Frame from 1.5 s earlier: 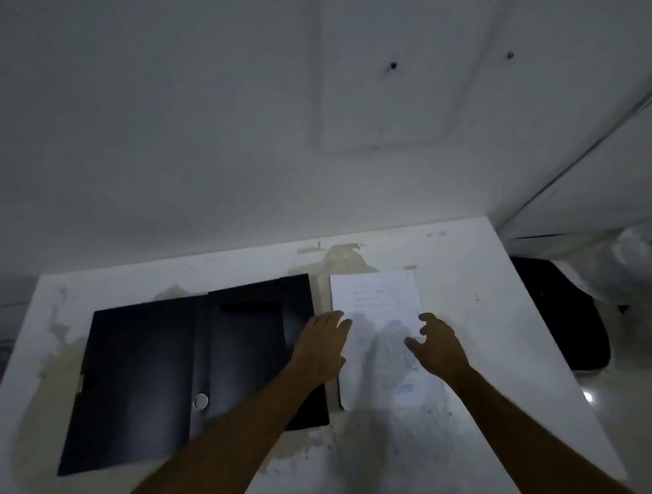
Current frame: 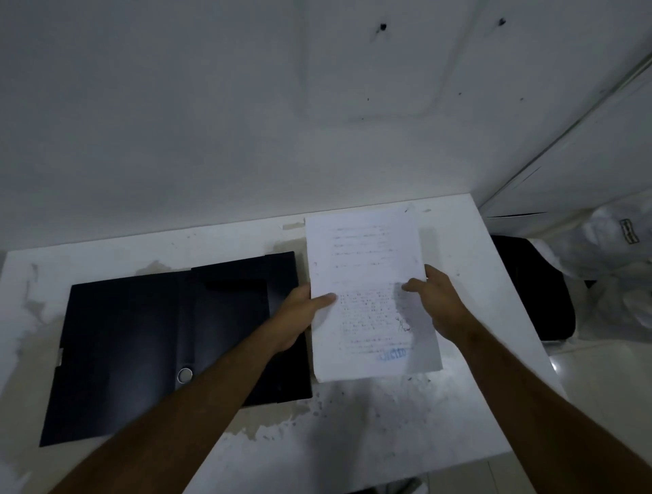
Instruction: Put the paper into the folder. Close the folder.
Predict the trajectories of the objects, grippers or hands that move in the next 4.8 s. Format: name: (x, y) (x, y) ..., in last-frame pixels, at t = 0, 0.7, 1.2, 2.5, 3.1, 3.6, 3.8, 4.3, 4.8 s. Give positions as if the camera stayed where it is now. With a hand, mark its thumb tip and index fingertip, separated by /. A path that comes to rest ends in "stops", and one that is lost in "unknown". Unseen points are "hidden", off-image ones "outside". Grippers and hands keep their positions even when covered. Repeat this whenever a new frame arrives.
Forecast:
white handwritten paper: (370, 292) (123, 348) (126, 343) (237, 324) (236, 326) (236, 326) (236, 326) (236, 326) hidden
black folder: (183, 341) (183, 341) (183, 341) (183, 341) (183, 341) (143, 345) (126, 352) (202, 322) (244, 329)
left hand: (336, 295)/(339, 284) (92, 351)/(102, 337) (103, 337)/(113, 327) (234, 341)/(211, 323) (124, 369)/(60, 375) (75, 354)/(60, 377) (51, 354)/(49, 349) (225, 325)/(211, 308) (299, 346)/(282, 315)
right hand: (404, 285)/(400, 269) (261, 346)/(296, 301) (268, 347)/(300, 301) (269, 344)/(299, 299) (268, 346)/(299, 301) (269, 346)/(299, 300) (269, 346)/(298, 298) (277, 341)/(304, 298) (306, 317)/(295, 317)

